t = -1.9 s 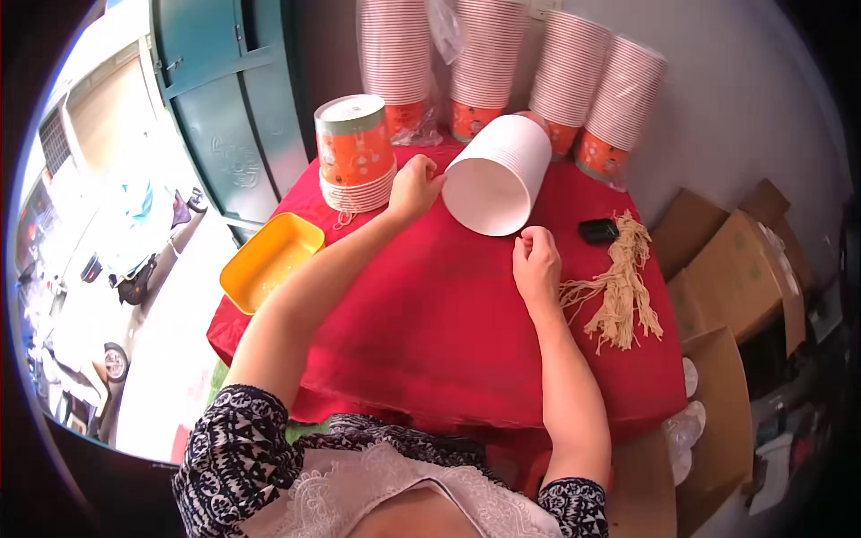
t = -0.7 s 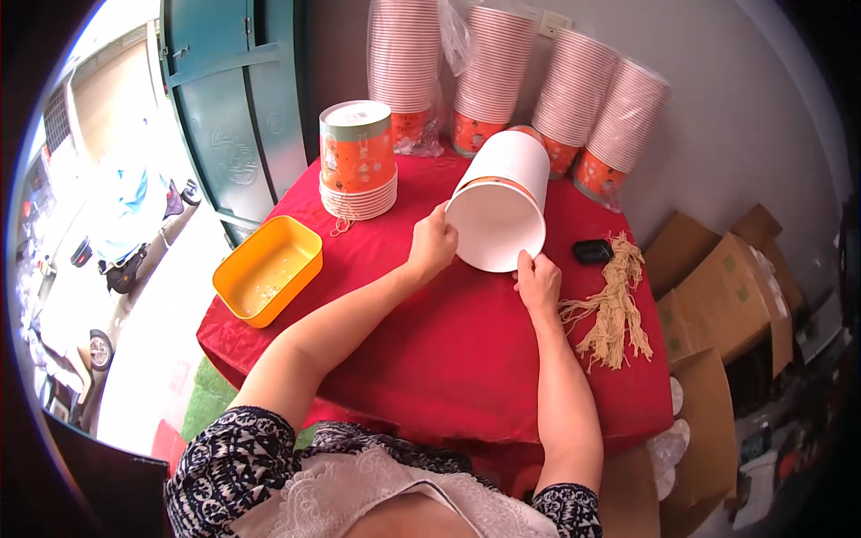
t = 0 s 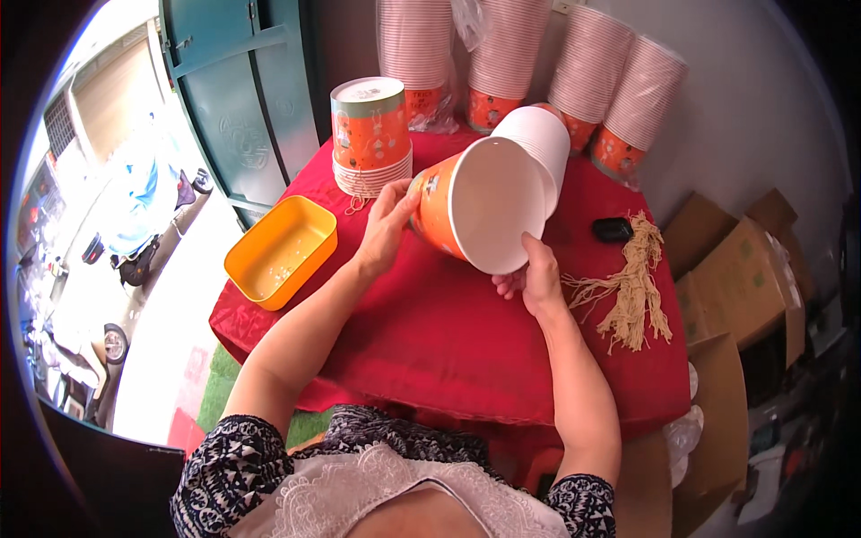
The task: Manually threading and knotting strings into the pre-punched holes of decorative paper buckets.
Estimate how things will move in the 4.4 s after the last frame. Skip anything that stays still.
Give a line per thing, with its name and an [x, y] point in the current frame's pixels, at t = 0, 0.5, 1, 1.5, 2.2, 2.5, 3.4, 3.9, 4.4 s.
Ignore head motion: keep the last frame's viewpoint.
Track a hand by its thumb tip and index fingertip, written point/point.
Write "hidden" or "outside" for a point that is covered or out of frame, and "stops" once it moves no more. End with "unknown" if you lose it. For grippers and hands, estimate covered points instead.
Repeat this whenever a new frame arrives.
orange patterned paper bucket: [478, 206] [442, 203] [447, 214] [454, 208] [467, 206] [468, 207] [452, 212] [457, 219] [445, 229]
left hand: [413, 192]/[416, 183] [386, 177]/[392, 179] [382, 175]/[373, 167] [463, 257]/[457, 248] [468, 261]/[459, 248] [466, 259]/[454, 248] [344, 212]/[340, 210] [273, 227]/[276, 205] [305, 242]/[310, 235]
right hand: [527, 232]/[498, 252] [512, 240]/[513, 260] [482, 256]/[489, 256] [481, 257]/[485, 241] [472, 265]/[475, 253] [468, 267]/[472, 257] [455, 277]/[462, 269] [462, 299]/[470, 279] [594, 314]/[596, 308]

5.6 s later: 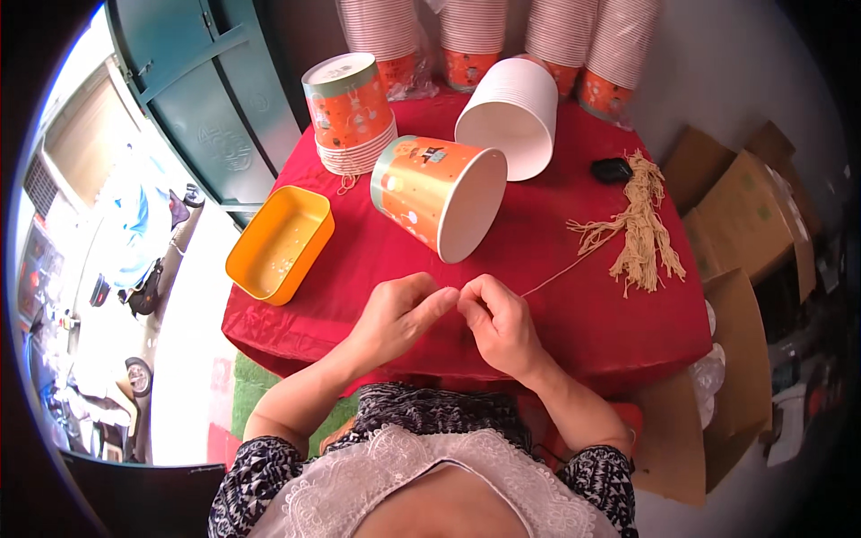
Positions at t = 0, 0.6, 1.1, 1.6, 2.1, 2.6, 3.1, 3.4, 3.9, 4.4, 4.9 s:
orange patterned paper bucket: [439, 195] [439, 195] [439, 195] [442, 191] [444, 233] [439, 240] [439, 240] [439, 240] [439, 240] [439, 240] [429, 238]
single tan twine string: [549, 280] [545, 294] [545, 298] [555, 289] [578, 272] [561, 282] [555, 289] [554, 288] [551, 289] [556, 285] [568, 275]
left hand: [450, 295]/[437, 306] [443, 306]/[430, 325] [439, 318]/[433, 325] [431, 261]/[454, 240] [403, 240]/[403, 237] [407, 285]/[415, 270] [448, 258]/[459, 255] [455, 270]/[468, 266] [462, 283]/[482, 280] [464, 281]/[457, 285] [442, 269]/[448, 269]
right hand: [460, 301]/[470, 300] [448, 318]/[453, 319] [450, 322]/[455, 325] [483, 316]/[486, 325] [512, 291]/[515, 299] [488, 303]/[502, 318] [484, 308]/[498, 323] [480, 305]/[492, 317] [473, 293]/[485, 302] [491, 281]/[486, 296] [489, 245]/[486, 289]

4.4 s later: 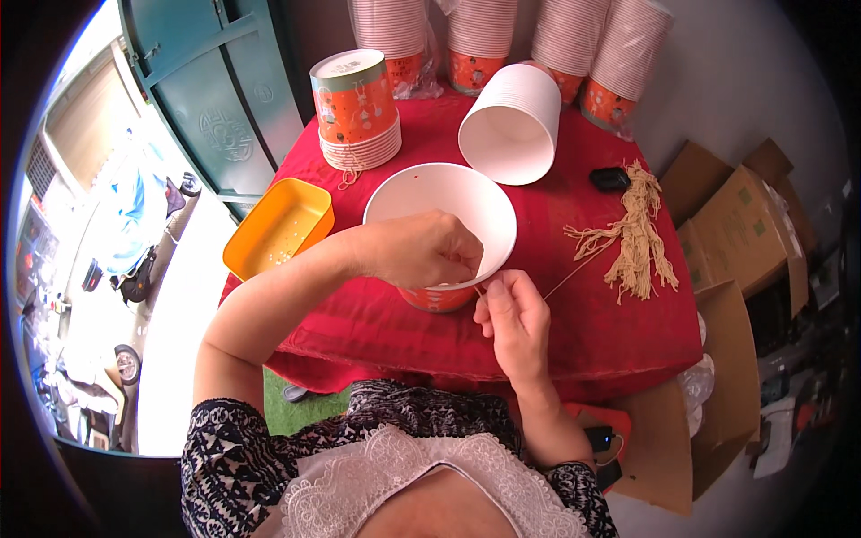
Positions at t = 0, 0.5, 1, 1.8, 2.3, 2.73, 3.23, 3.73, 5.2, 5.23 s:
orange patterned paper bucket: [440, 235] [433, 236] [414, 163] [411, 187] [413, 185] [415, 184] [413, 183] [417, 185] [419, 179] [419, 179]
single tan twine string: [556, 288] [567, 279] [556, 267] [556, 268] [543, 257] [437, 275] [459, 311] stops
left hand: [465, 280]/[458, 283] [445, 267]/[450, 267] [437, 217]/[436, 217] [451, 226]/[451, 233] [460, 235]/[457, 233] [459, 233]/[456, 232] [453, 235]/[455, 233] [454, 235]/[455, 238] [450, 234]/[457, 223] [449, 234]/[455, 223]
right hand: [491, 281]/[485, 296] [491, 246]/[485, 289] [464, 204]/[462, 229] [466, 241]/[473, 246] [467, 220]/[468, 227] [435, 289]/[455, 290] [472, 224]/[463, 210] [465, 230]/[467, 228] [464, 221]/[461, 214] [464, 221]/[460, 213]

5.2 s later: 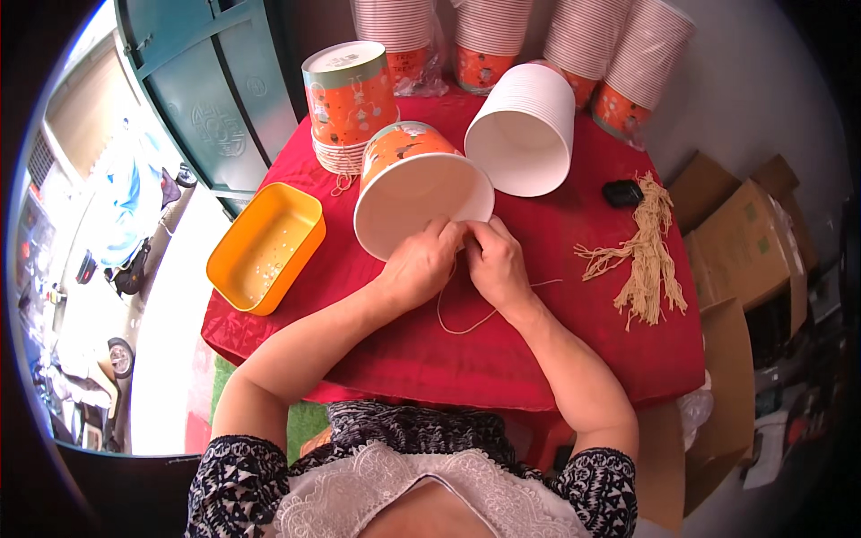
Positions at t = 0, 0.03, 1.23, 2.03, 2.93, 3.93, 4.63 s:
single tan twine string: [459, 332] [459, 332] [459, 332] [467, 332] [466, 329] [483, 317] [486, 314]
left hand: [452, 250]/[460, 239] [451, 249]/[458, 238] [448, 250]/[442, 245] [436, 240]/[437, 237] [458, 243]/[450, 253] [457, 237]/[451, 248] [450, 256]/[453, 249]
right hand: [468, 236]/[465, 228] [468, 236]/[465, 227] [465, 250]/[466, 242] [478, 266]/[476, 261] [477, 249]/[480, 252] [482, 245]/[475, 245] [472, 251]/[473, 249]

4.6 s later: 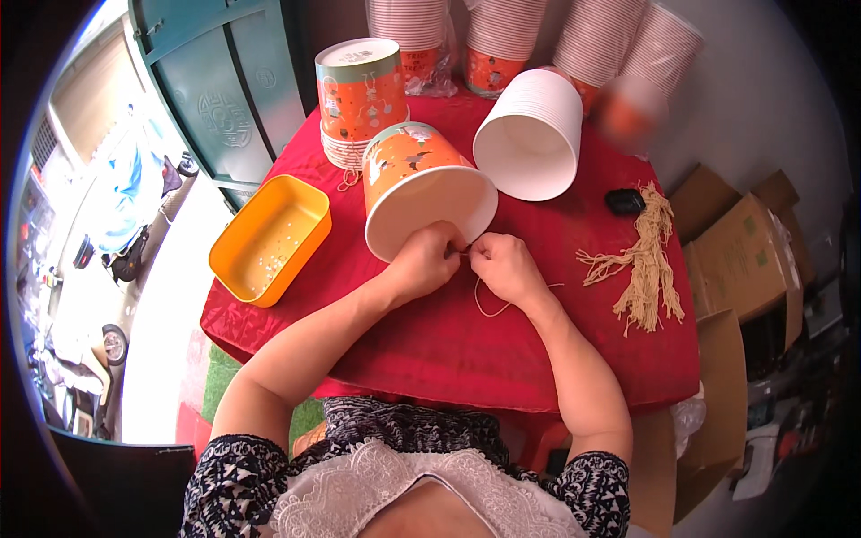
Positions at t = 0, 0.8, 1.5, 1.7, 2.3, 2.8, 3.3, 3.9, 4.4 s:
single tan twine string: [487, 315] [492, 307] [531, 288] [531, 290] [531, 290] [529, 289] [497, 309] stops
left hand: [453, 255]/[457, 249] [454, 238]/[453, 243] [453, 230]/[455, 239] [449, 227]/[455, 238] [447, 248]/[447, 246] [446, 249]/[445, 245] [447, 244]/[446, 243] [447, 248]/[447, 252] [442, 247]/[440, 255]
right hand: [476, 251]/[477, 250] [488, 239]/[494, 233] [460, 247]/[466, 240] [464, 242]/[466, 240] [466, 239]/[469, 239] [463, 243]/[464, 239] [464, 243]/[461, 238] [461, 242]/[459, 243] [468, 244]/[471, 244]

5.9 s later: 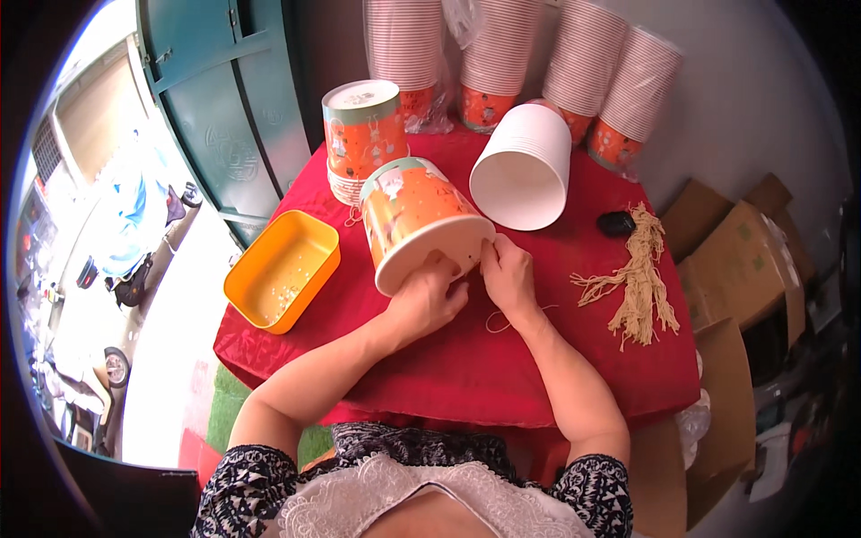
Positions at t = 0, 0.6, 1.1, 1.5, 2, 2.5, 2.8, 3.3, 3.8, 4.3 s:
orange patterned paper bucket: [422, 226] [432, 292] [432, 270] [435, 246] [415, 260] stops
single tan twine string: [492, 328] [512, 323] [500, 263] [504, 291] [488, 292] [523, 298] [470, 319] [465, 319] [478, 293] [475, 291]
left hand: [460, 286]/[455, 273] [453, 381]/[451, 358] [450, 311]/[413, 322] [431, 271]/[411, 295] [440, 351]/[443, 333] [478, 375]/[473, 365] [460, 390]/[453, 387] [443, 373]/[429, 380] [391, 324]/[400, 329] [384, 313]/[388, 320]
right hand: [484, 241]/[485, 249] [493, 239]/[495, 240] [533, 282]/[515, 277] [576, 331]/[561, 345] [609, 305]/[573, 326] [586, 315]/[553, 322] [500, 360]/[500, 334] [470, 368]/[472, 371] [486, 324]/[490, 322] [471, 320]/[476, 327]

